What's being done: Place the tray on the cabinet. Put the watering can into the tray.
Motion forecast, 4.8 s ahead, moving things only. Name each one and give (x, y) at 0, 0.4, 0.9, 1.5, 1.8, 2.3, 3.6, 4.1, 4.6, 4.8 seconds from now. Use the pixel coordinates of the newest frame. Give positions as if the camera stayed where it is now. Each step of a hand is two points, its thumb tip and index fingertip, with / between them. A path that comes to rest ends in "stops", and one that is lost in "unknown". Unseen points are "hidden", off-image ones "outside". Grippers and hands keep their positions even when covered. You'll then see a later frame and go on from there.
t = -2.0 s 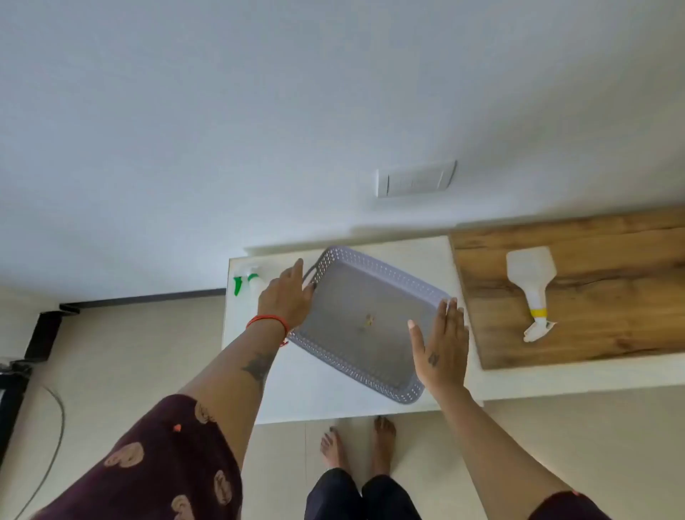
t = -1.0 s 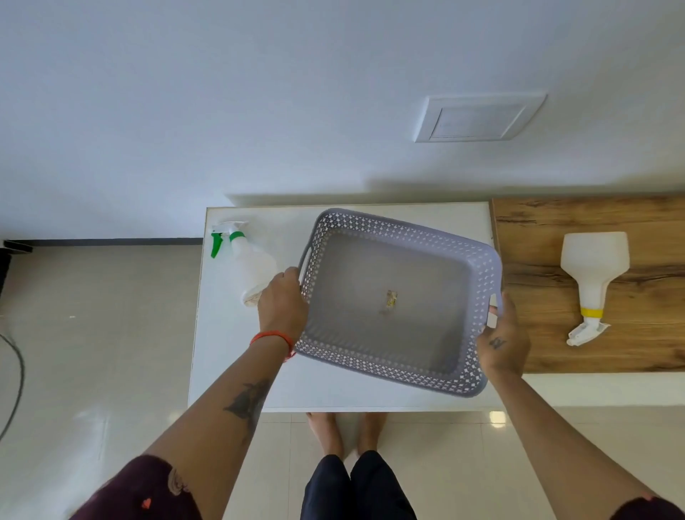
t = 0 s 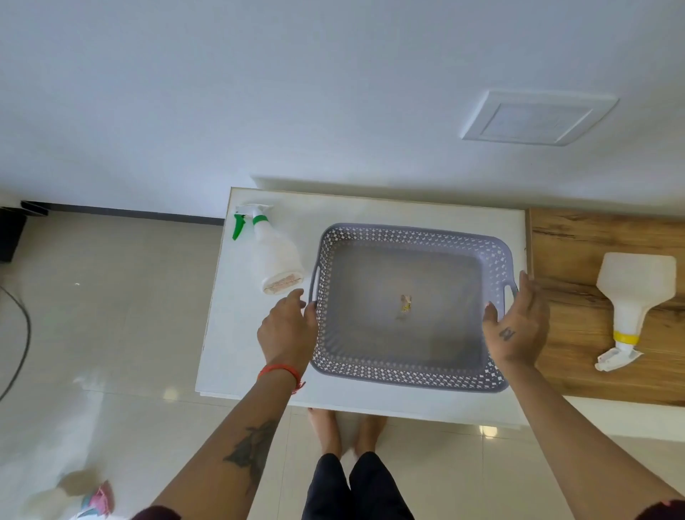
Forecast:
spray bottle with green trigger: (274, 255) (274, 255) (266, 253) (352, 221) (369, 249) (351, 254) stops
spray bottle with white head and yellow collar: (634, 294) (634, 294) (634, 294) (634, 294) (634, 294) (634, 294) (634, 294) (638, 290) (600, 264) (542, 265)
left hand: (309, 300)/(300, 290) (248, 259)/(218, 269) (266, 260)/(256, 268) (316, 252)/(319, 222) (337, 274)/(337, 243) (334, 289)/(340, 254) (629, 302)/(611, 272) (661, 286)/(644, 245) (591, 276)/(561, 249) (520, 297)/(502, 281)
right hand: (489, 303)/(520, 277) (252, 216)/(266, 192) (252, 240)/(268, 238) (357, 218)/(352, 190) (360, 253)/(382, 228) (343, 259)/(365, 247) (633, 346)/(602, 344) (645, 312)/(605, 304) (624, 271)/(612, 274) (570, 252)/(578, 248)

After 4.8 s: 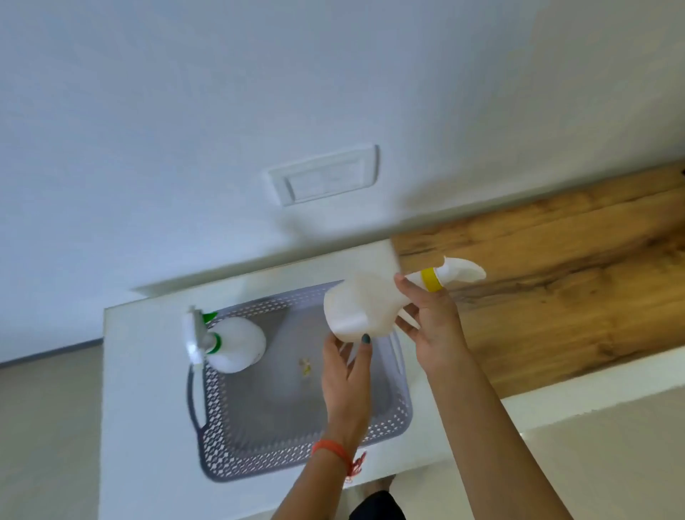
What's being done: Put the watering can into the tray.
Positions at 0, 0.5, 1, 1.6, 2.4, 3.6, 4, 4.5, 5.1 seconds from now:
spray bottle with white head and yellow collar: (375, 301) (293, 339) (280, 331) stops
left hand: (366, 338)/(352, 326) (301, 384)/(285, 362) (294, 372)/(279, 352) (310, 378)/(305, 368) outside outside outside outside outside
right hand: (393, 282)/(404, 273) (280, 350)/(281, 323) (277, 341)/(269, 316) (326, 365)/(345, 333) unknown

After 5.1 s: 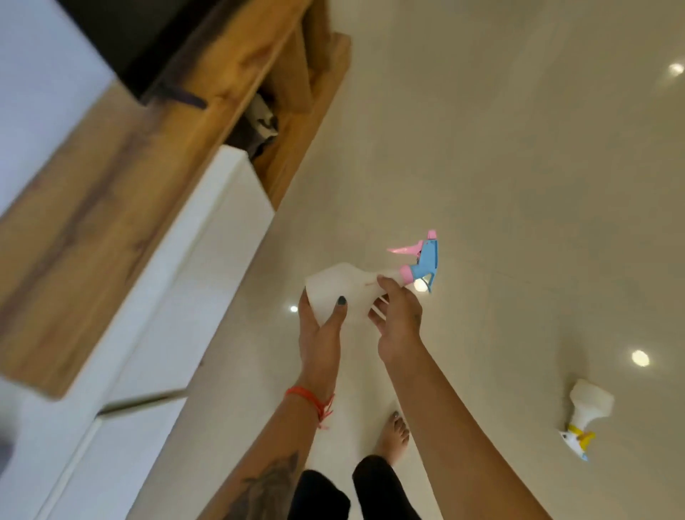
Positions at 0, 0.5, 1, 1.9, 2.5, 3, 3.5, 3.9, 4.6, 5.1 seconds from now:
spray bottle with blue head and pink trigger: (353, 292) outside outside outside outside stops
left hand: (337, 300)/(311, 281) outside outside outside outside outside outside/(439, 506) outside outside (636, 403)/(617, 380)
right hand: (369, 280)/(373, 280) outside/(1, 411) outside outside outside outside outside outside outside (614, 436)/(584, 429)

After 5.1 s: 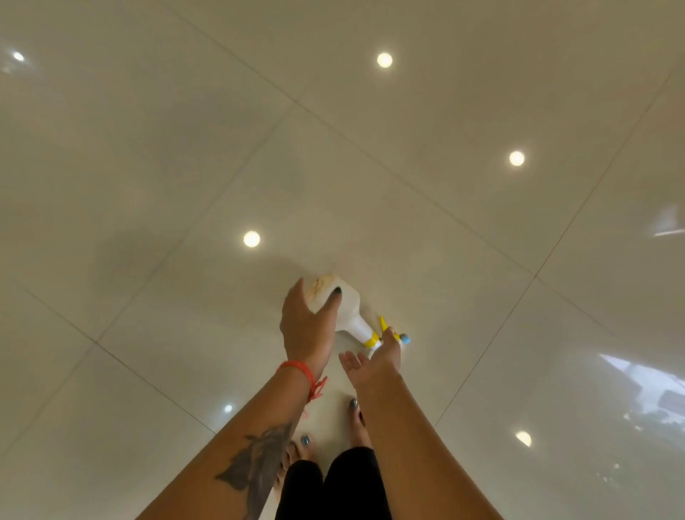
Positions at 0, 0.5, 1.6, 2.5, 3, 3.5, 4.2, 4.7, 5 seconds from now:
left hand: (334, 288)/(301, 275) (318, 296)/(305, 286) unknown
right hand: (380, 321)/(366, 341) (354, 316)/(354, 323) unknown

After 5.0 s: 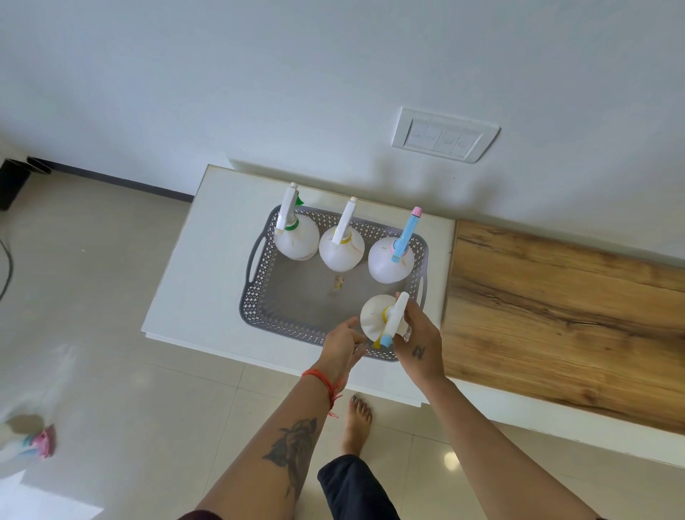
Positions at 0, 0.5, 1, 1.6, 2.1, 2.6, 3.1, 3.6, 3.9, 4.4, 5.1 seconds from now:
spray bottle with pink head and blue trigger: (15, 445) (15, 445) (15, 445) (15, 445) (15, 445) (15, 445) (11, 435) outside outside outside (232, 342)
left hand: (359, 350)/(360, 325) (348, 348)/(342, 323) (100, 406)/(114, 369) outside outside outside outside outside outside outside (190, 330)/(218, 349)
right hand: (387, 335)/(398, 301) (431, 336)/(435, 307) (135, 407)/(166, 351) outside outside outside (14, 447)/(22, 432) outside outside outside (182, 367)/(154, 350)

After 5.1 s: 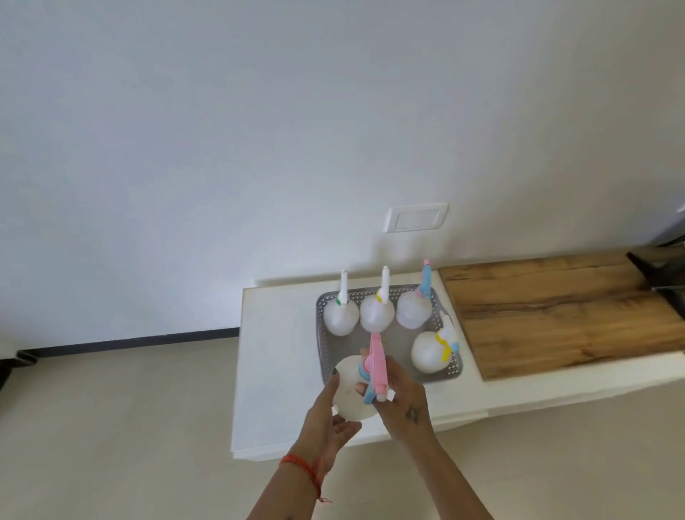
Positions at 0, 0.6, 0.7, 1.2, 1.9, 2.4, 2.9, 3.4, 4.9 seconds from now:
spray bottle with pink head and blue trigger: (359, 384) (392, 347) (390, 350) (388, 357) (391, 350) (391, 350) hidden hidden hidden
left hand: (342, 373)/(355, 390) (377, 356)/(382, 346) (376, 357)/(383, 347) (376, 360)/(383, 355) (335, 404)/(327, 396) outside outside unknown
right hand: (362, 386)/(362, 362) (399, 344)/(398, 332) (397, 349)/(399, 337) (392, 358)/(395, 343) (394, 405)/(397, 395) outside outside unknown

